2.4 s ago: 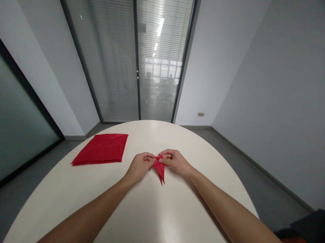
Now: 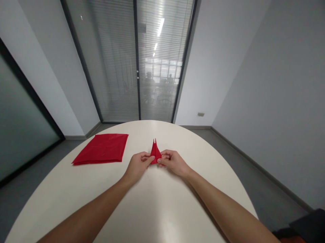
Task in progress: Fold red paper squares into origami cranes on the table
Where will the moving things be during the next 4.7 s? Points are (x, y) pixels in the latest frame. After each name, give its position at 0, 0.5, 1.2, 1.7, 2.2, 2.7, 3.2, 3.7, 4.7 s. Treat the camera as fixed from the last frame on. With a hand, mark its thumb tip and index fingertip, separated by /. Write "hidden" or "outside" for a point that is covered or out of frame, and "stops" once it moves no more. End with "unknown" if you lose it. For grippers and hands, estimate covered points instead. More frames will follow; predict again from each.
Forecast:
left hand: (156, 157)/(155, 158) (156, 161)/(155, 160) (152, 156)/(153, 155) (152, 156)/(154, 155) (154, 156)/(153, 153) (154, 156)/(154, 150) (153, 155)/(154, 155) stops
right hand: (157, 162)/(157, 158) (158, 159)/(159, 156) (158, 156)/(157, 155) (160, 157)/(156, 157) (158, 157)/(159, 152) (158, 156)/(157, 151) (158, 155)/(157, 155) stops

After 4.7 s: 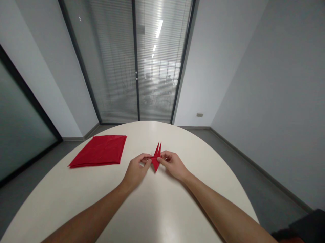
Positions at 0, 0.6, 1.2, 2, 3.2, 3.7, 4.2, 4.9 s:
right hand: (157, 158)/(156, 159) (156, 160)/(155, 161) (159, 157)/(155, 156) (158, 160)/(158, 154) (165, 155)/(161, 146) (164, 152)/(163, 150) (164, 153)/(162, 153) (162, 154)/(160, 151)

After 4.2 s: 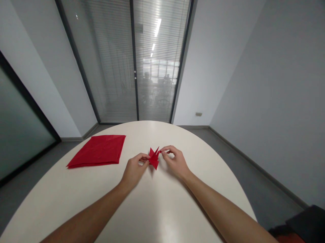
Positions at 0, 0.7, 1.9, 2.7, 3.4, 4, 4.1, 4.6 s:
left hand: (149, 160)/(150, 158) (149, 160)/(151, 158) (149, 161)/(152, 158) (150, 163)/(154, 159) (151, 164)/(155, 160) (151, 164)/(156, 162) (151, 164)/(155, 161) (151, 162)/(154, 159)
right hand: (163, 152)/(160, 152) (160, 153)/(158, 150) stops

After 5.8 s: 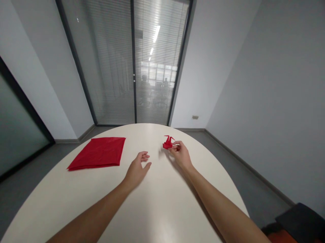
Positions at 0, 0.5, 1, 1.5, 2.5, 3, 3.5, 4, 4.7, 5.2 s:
red origami crane: (168, 144) (180, 136) (178, 137) stops
red paper square: (100, 152) (100, 152) (100, 152) (100, 152) (98, 150) (120, 136) (148, 168) (158, 174) (156, 172) (154, 170)
left hand: (150, 162)/(147, 154) (150, 164)/(150, 154) (151, 164)/(151, 154) (151, 162)/(151, 154) (116, 147)/(111, 152) (131, 140)/(128, 148) (155, 172)/(153, 163) (149, 167)/(153, 165) (150, 168)/(151, 158) (148, 165)/(147, 155)
right hand: (169, 149)/(173, 145) (181, 139)/(184, 139) (178, 141)/(181, 142) (176, 143)/(178, 145) (162, 149)/(162, 147) (161, 150)/(162, 148) (172, 151)/(168, 147) (154, 172)/(151, 158) (152, 177)/(153, 159) (152, 183)/(153, 157)

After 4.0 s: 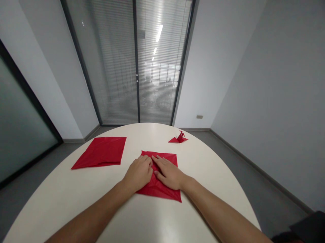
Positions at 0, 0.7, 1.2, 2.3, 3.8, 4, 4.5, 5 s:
red paper square: (159, 174) (157, 173) (155, 170) (156, 170) (155, 161) (155, 160) (155, 158) (155, 156)
left hand: (150, 167)/(153, 165) (150, 168)/(152, 158) (148, 165)/(148, 155) (149, 165)/(146, 154) (154, 178)/(154, 170) (154, 180)/(154, 172) (153, 171)/(154, 171) (143, 165)/(142, 168)
right hand: (155, 172)/(151, 157) (152, 177)/(153, 159) (152, 184)/(154, 156) unknown

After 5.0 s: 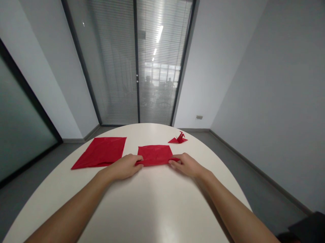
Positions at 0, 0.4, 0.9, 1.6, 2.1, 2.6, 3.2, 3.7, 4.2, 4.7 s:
red paper square: (155, 156) (155, 159) (155, 159) (158, 166) (158, 167) (158, 166) (152, 160) stops
left hand: (144, 166)/(142, 168) (144, 159)/(143, 157) (142, 156)/(141, 149) (157, 173)/(158, 161) (153, 170)/(151, 159) (150, 164)/(149, 153) (152, 166)/(152, 157) (152, 170)/(154, 159) (153, 171)/(155, 164) (150, 168)/(153, 170)
right hand: (170, 162)/(169, 165) (170, 155)/(170, 159) (169, 155)/(170, 146) (157, 167)/(157, 155) (161, 168)/(164, 154) (160, 166)/(164, 152) (159, 174)/(160, 156) (161, 173)/(160, 156) (161, 172)/(159, 160) (164, 166)/(161, 164)

